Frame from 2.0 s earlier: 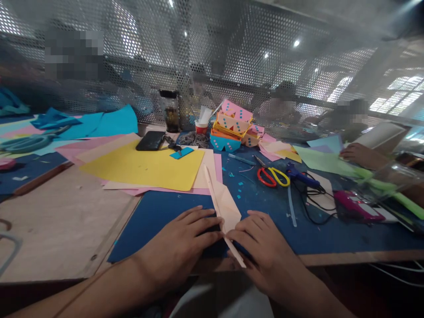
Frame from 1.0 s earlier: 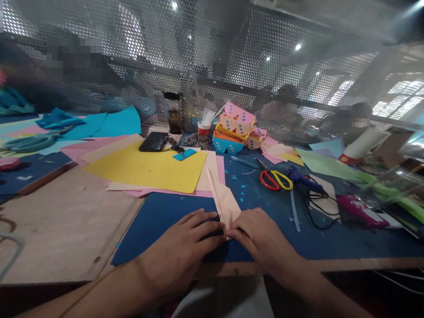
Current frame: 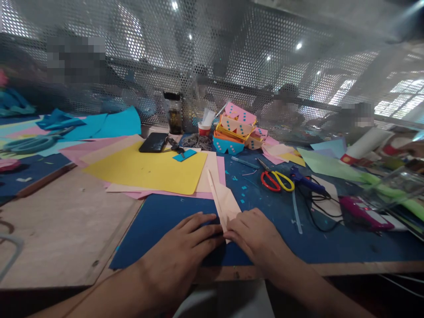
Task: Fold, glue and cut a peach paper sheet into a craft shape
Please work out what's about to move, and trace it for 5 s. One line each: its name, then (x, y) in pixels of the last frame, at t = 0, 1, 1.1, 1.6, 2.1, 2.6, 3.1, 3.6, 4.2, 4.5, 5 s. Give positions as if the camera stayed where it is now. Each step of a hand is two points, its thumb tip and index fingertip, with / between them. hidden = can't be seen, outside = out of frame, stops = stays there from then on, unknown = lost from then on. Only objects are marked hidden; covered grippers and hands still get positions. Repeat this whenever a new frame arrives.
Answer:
red and yellow scissors: (274, 178) (274, 178) (274, 178) (274, 178) (274, 178) (274, 178) (274, 178) (274, 178) (269, 177) (269, 177) (292, 175)
left hand: (199, 264)/(231, 239) (194, 271)/(228, 241) (195, 271)/(228, 241) (198, 266)/(228, 240) (198, 265)/(229, 240) (198, 259)/(230, 240) (197, 261)/(232, 242) (199, 260)/(234, 242) (198, 255)/(232, 243) (198, 255)/(232, 243) (197, 252)/(229, 239)
right hand: (227, 232)/(230, 235) (226, 230)/(230, 234) (227, 230)/(231, 235) (242, 244)/(229, 238) (240, 256)/(229, 247) (252, 247)/(237, 242) (248, 251)/(234, 247) (249, 248)/(236, 247) (272, 176)/(279, 176) (269, 175)/(278, 177) (291, 169)/(294, 181)

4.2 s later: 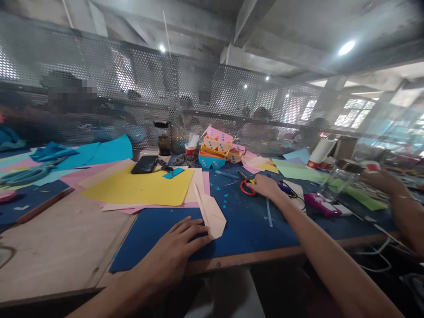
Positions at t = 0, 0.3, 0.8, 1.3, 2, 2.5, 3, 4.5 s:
folded peach paper: (213, 215) (212, 214) (213, 215) (206, 210) (204, 208) (203, 210) (207, 213) (205, 209)
red and yellow scissors: (247, 185) (247, 185) (259, 179) (228, 211) (225, 213) (225, 214) (228, 211) (220, 214)
left hand: (187, 255)/(215, 240) (187, 255)/(215, 240) (186, 251)/(213, 237) (190, 250)/(214, 238) (200, 254)/(214, 241) (196, 251)/(214, 241) stops
right hand: (249, 183)/(255, 183) (247, 183)/(256, 184) (257, 175)/(262, 184) (219, 209)/(220, 224) (211, 215)/(214, 220) (207, 218)/(212, 225) (213, 217)/(216, 222) (207, 219)/(208, 222)

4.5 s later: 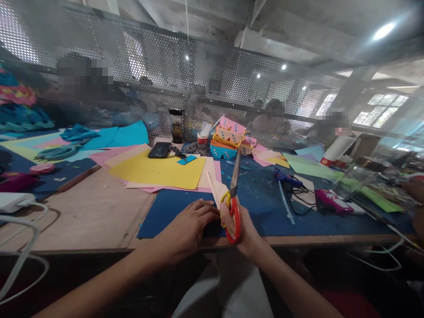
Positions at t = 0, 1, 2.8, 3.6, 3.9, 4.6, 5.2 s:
folded peach paper: (219, 193) (222, 200) (222, 200) (219, 196) (221, 198) (226, 201) (218, 212)
red and yellow scissors: (233, 200) (249, 198) (243, 200) (238, 199) (244, 200) (261, 190) (261, 199)
left hand: (209, 227)/(226, 222) (203, 225)/(223, 222) (202, 226)/(224, 222) (207, 226)/(225, 221) (199, 228)/(224, 222) (229, 220)/(225, 218) (204, 228)/(210, 229)
right hand: (221, 202)/(222, 205) (233, 200)/(234, 205) (229, 201)/(230, 203) (223, 201)/(224, 203) (227, 202)/(229, 203) (252, 194)/(260, 195) (257, 198)/(262, 196)

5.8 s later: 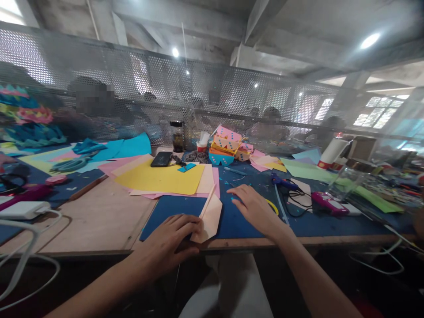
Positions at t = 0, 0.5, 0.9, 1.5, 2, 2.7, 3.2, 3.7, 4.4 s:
folded peach paper: (209, 219) (203, 217) (203, 209) (198, 203) (203, 203) stops
left hand: (195, 247)/(200, 235) (180, 237)/(192, 229) (176, 214)/(186, 213) (180, 195)/(185, 184) (190, 208)/(202, 201) (206, 223)/(218, 215) (209, 226)/(220, 221) stops
right hand: (235, 200)/(228, 193) (212, 196)/(210, 196) (222, 195)/(219, 197) (223, 200)/(219, 199) (218, 207)/(219, 204) (226, 223)/(218, 217) (227, 227)/(220, 221) (226, 227)/(220, 223) (225, 223)/(221, 223)

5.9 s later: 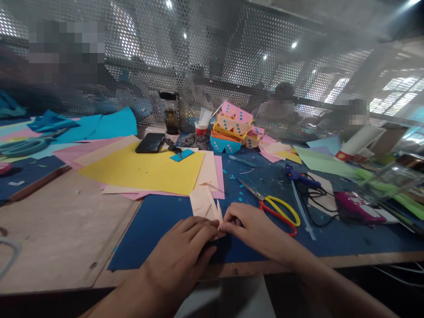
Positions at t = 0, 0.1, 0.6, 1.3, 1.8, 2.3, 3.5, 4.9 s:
left hand: (212, 244)/(225, 235) (213, 245)/(225, 235) (214, 246)/(223, 236) (213, 248)/(225, 233) (214, 246)/(224, 235) (214, 246)/(225, 235) (217, 252)/(226, 234) (211, 246)/(223, 229)
right hand: (221, 225)/(227, 229) (220, 225)/(227, 229) (220, 225)/(227, 227) (221, 226)/(228, 227) (221, 227)/(227, 227) (223, 228)/(228, 228) (224, 229)/(227, 228) (269, 204)/(274, 205)

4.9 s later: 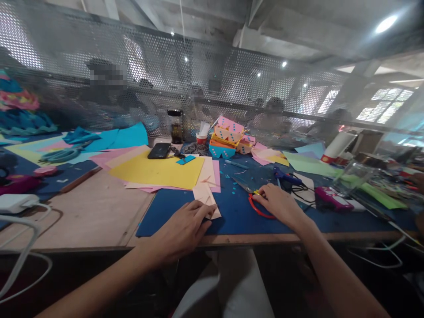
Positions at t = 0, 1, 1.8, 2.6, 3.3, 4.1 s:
red and yellow scissors: (258, 197) (248, 195) (229, 197) (232, 196) stops
left hand: (209, 222)/(218, 211) (210, 219)/(219, 213) (211, 220)/(215, 219) (210, 220)/(218, 214) (211, 220)/(214, 222) (210, 220)/(218, 214)
right hand: (256, 196)/(261, 197) (232, 204)/(241, 195) (220, 197)/(221, 203) (220, 198)/(222, 204) (218, 198)/(219, 205) (222, 199)/(222, 206)

